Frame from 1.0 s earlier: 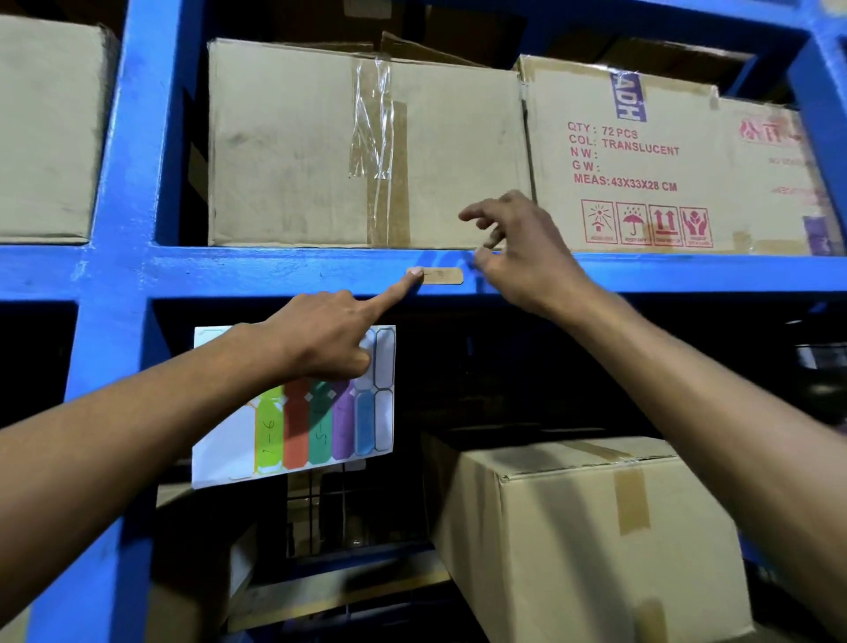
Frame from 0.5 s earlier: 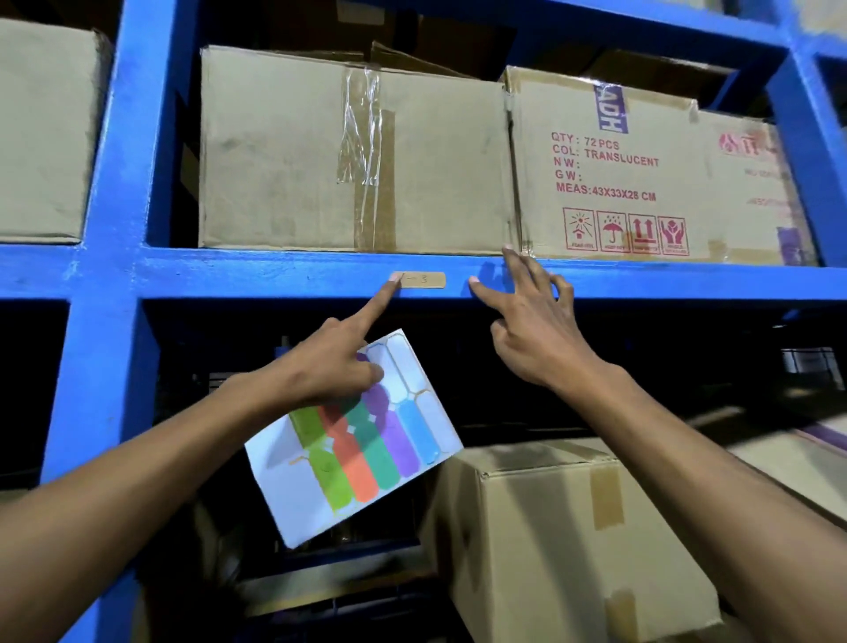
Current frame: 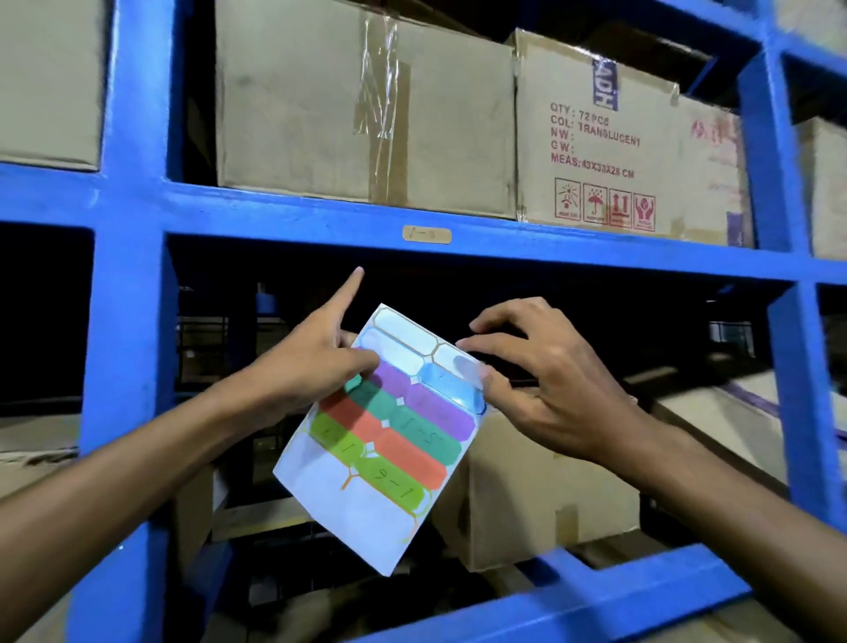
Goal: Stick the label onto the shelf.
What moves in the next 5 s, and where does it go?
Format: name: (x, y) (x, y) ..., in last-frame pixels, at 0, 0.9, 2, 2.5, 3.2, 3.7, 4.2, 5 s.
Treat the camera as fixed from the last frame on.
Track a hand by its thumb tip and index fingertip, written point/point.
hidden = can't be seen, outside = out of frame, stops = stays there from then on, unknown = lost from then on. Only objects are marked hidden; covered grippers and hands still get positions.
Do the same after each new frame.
sheet of colored labels: (384, 437) (188, 444) (449, 590) outside outside outside outside outside
light blue label: (451, 388) (263, 343) (471, 507) (510, 594) outside outside outside outside
left hand: (367, 359)/(360, 265) (137, 397)/(68, 248) (415, 577)/(417, 471) outside/(450, 561) outside outside outside outside
right hand: (481, 366)/(465, 347) (267, 388)/(293, 337) (493, 491)/(503, 523) (536, 591)/(532, 595) outside outside outside outside

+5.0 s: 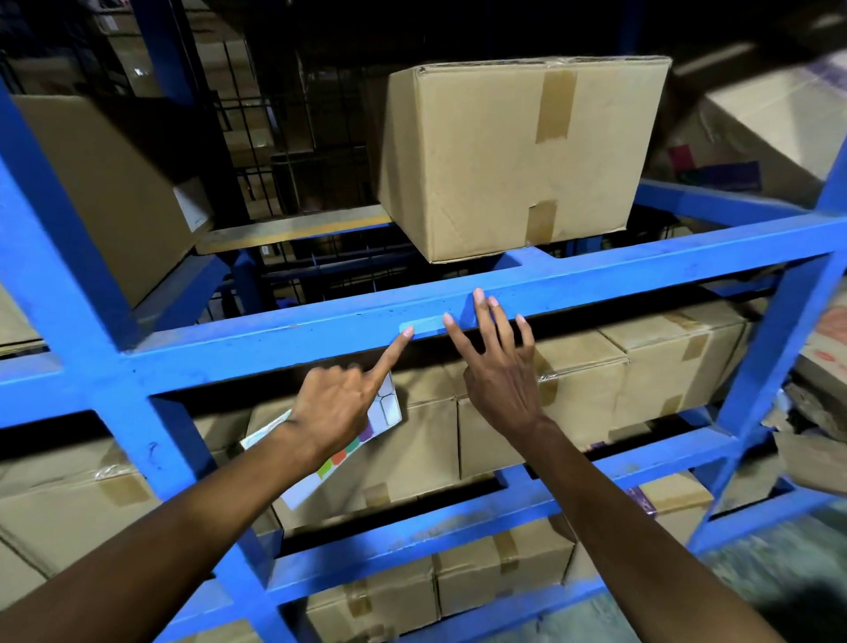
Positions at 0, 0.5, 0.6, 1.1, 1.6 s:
sheet of colored labels: (331, 444) (331, 458) (333, 469) outside hidden
left hand: (354, 400)/(406, 326) (343, 408)/(359, 324) (330, 426)/(333, 335) outside/(304, 621) unknown
right hand: (487, 363)/(455, 310) (475, 384)/(453, 319) (453, 389)/(443, 333) outside unknown

